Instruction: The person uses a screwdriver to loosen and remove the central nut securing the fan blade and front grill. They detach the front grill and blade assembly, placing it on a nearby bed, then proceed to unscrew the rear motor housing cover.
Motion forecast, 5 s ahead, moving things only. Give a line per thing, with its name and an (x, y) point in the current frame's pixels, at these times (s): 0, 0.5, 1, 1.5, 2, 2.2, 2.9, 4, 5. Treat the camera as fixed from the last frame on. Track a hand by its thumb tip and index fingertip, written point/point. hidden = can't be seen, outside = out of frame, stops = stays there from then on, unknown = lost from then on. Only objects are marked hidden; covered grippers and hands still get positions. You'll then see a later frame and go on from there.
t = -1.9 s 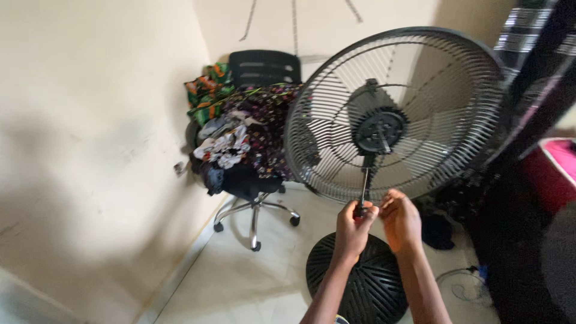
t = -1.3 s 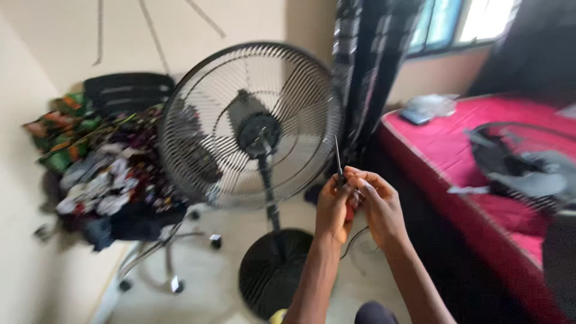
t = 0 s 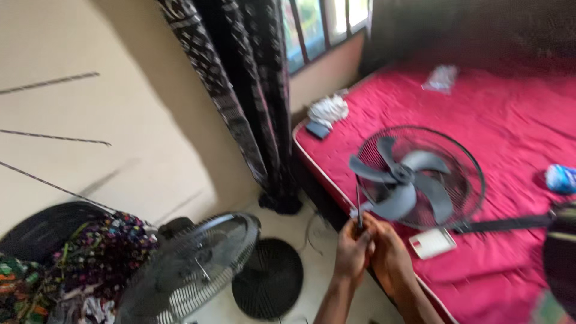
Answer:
red-handled screwdriver: (360, 218) (393, 198) (400, 172) (395, 166) (404, 162) (401, 163) (385, 166) (257, 231) (198, 275)
left hand: (371, 228)/(368, 225) (403, 202)/(402, 202) (409, 176)/(410, 173) (400, 168)/(397, 168) (399, 165)/(401, 161) (399, 166)/(402, 161) (390, 168)/(391, 169) (257, 232)/(257, 219) (199, 281)/(205, 274)
right hand: (387, 228)/(367, 221) (411, 206)/(399, 196) (417, 181)/(409, 176) (407, 172)/(402, 170) (400, 177)/(407, 167) (399, 179)/(407, 169) (403, 169)/(400, 167) (299, 206)/(278, 206) (206, 250)/(200, 252)

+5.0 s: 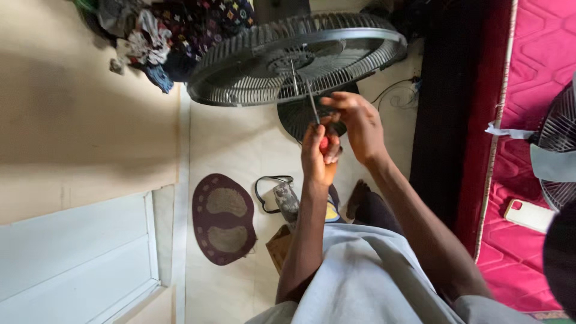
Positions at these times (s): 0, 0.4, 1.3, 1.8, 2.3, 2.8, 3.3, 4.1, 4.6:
red-handled screwdriver: (318, 122) (287, 121) (280, 78) (272, 69) (277, 89) (305, 89) (267, 67) (296, 72) (272, 74)
black pedestal fan with rear grille: (292, 63) (292, 63) (292, 63) (292, 63) (292, 63) (292, 63) (292, 63) (304, 30) (296, 73)
left hand: (317, 131)/(326, 126) (282, 117)/(294, 114) (283, 92)/(286, 93) (274, 86)/(276, 91) (282, 88)/(279, 79) (311, 111)/(310, 93) (287, 79)/(275, 46) (302, 80)/(295, 75) (288, 83)/(283, 87)
right hand: (350, 100)/(335, 96) (293, 112)/(287, 90) (290, 97)/(286, 87) (295, 78)/(298, 55) (302, 84)/(304, 63) (313, 88)/(307, 73) (326, 84)/(330, 66) (399, 18)/(426, 12) (379, 62)/(395, 65)

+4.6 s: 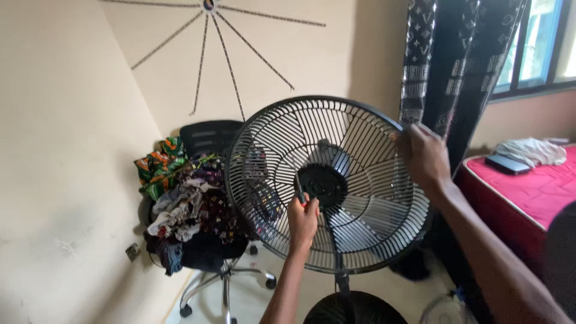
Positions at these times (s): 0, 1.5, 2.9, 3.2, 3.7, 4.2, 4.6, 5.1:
red-handled screwdriver: (300, 193) (334, 219) (338, 209) (340, 212) (348, 226) (343, 217) (340, 212) (345, 211)
left hand: (315, 200)/(311, 204) (338, 228)/(334, 211) (338, 229)/(333, 208) (337, 225)/(338, 215) (342, 227)/(353, 245) (333, 220)/(349, 224) (331, 213)/(345, 228) (348, 223)/(355, 232)
right hand: (394, 133)/(406, 139) (347, 209)/(343, 188) (342, 208)/(331, 214) (343, 206)/(333, 210) (344, 202)/(338, 215) (342, 201)/(335, 218) (345, 200)/(333, 221) (345, 205)/(341, 222)

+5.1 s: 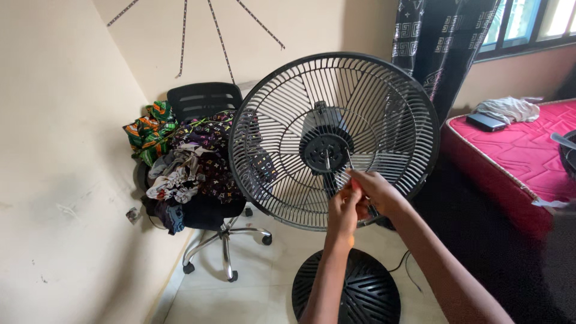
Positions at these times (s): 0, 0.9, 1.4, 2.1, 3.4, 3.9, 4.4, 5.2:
red-handled screwdriver: (353, 176) (349, 175) (347, 178) (346, 178) (345, 178) (347, 182) (351, 176) (336, 179)
left hand: (357, 187)/(363, 196) (343, 183)/(358, 183) (335, 183)/(356, 186) (335, 183)/(350, 181) (344, 183)/(356, 202) (347, 188)/(357, 199) (356, 188)/(359, 192) (322, 183)/(343, 187)
right hand: (351, 171)/(348, 187) (352, 170)/(341, 186) (350, 170)/(349, 189) (349, 169)/(346, 181) (346, 177)/(336, 196) (341, 170)/(345, 191) (348, 175)/(343, 185) (345, 173)/(335, 188)

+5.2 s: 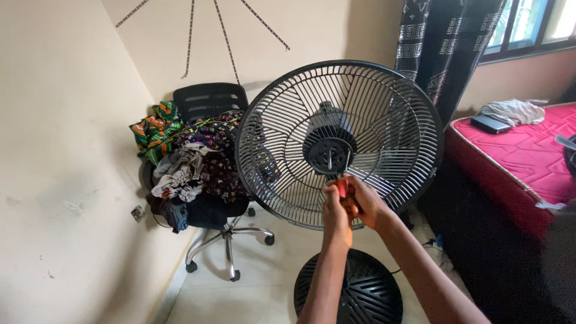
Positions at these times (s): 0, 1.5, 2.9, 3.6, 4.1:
red-handled screwdriver: (343, 181) (347, 184) (349, 189) (346, 187) (354, 187)
left hand: (329, 184)/(350, 189) (346, 193)/(357, 198) (352, 200)/(356, 200) (340, 192)/(353, 195) (346, 194)/(361, 199)

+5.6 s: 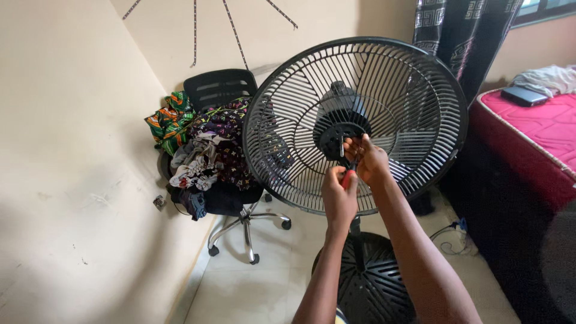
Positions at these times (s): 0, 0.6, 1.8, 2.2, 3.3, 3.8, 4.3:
red-handled screwdriver: (349, 174) (348, 173) (319, 210) (316, 216) (351, 175) (351, 175) (354, 169)
left hand: (354, 173)/(343, 170) (342, 171)/(340, 171) (307, 212)/(311, 217) (305, 217)/(307, 221) (352, 178)/(352, 174) stops
right hand: (367, 135)/(353, 139) (371, 138)/(356, 137) (376, 130)/(373, 134) (379, 126)/(375, 132) (447, 116)/(468, 101) (453, 112)/(461, 110) (453, 114)/(457, 113)

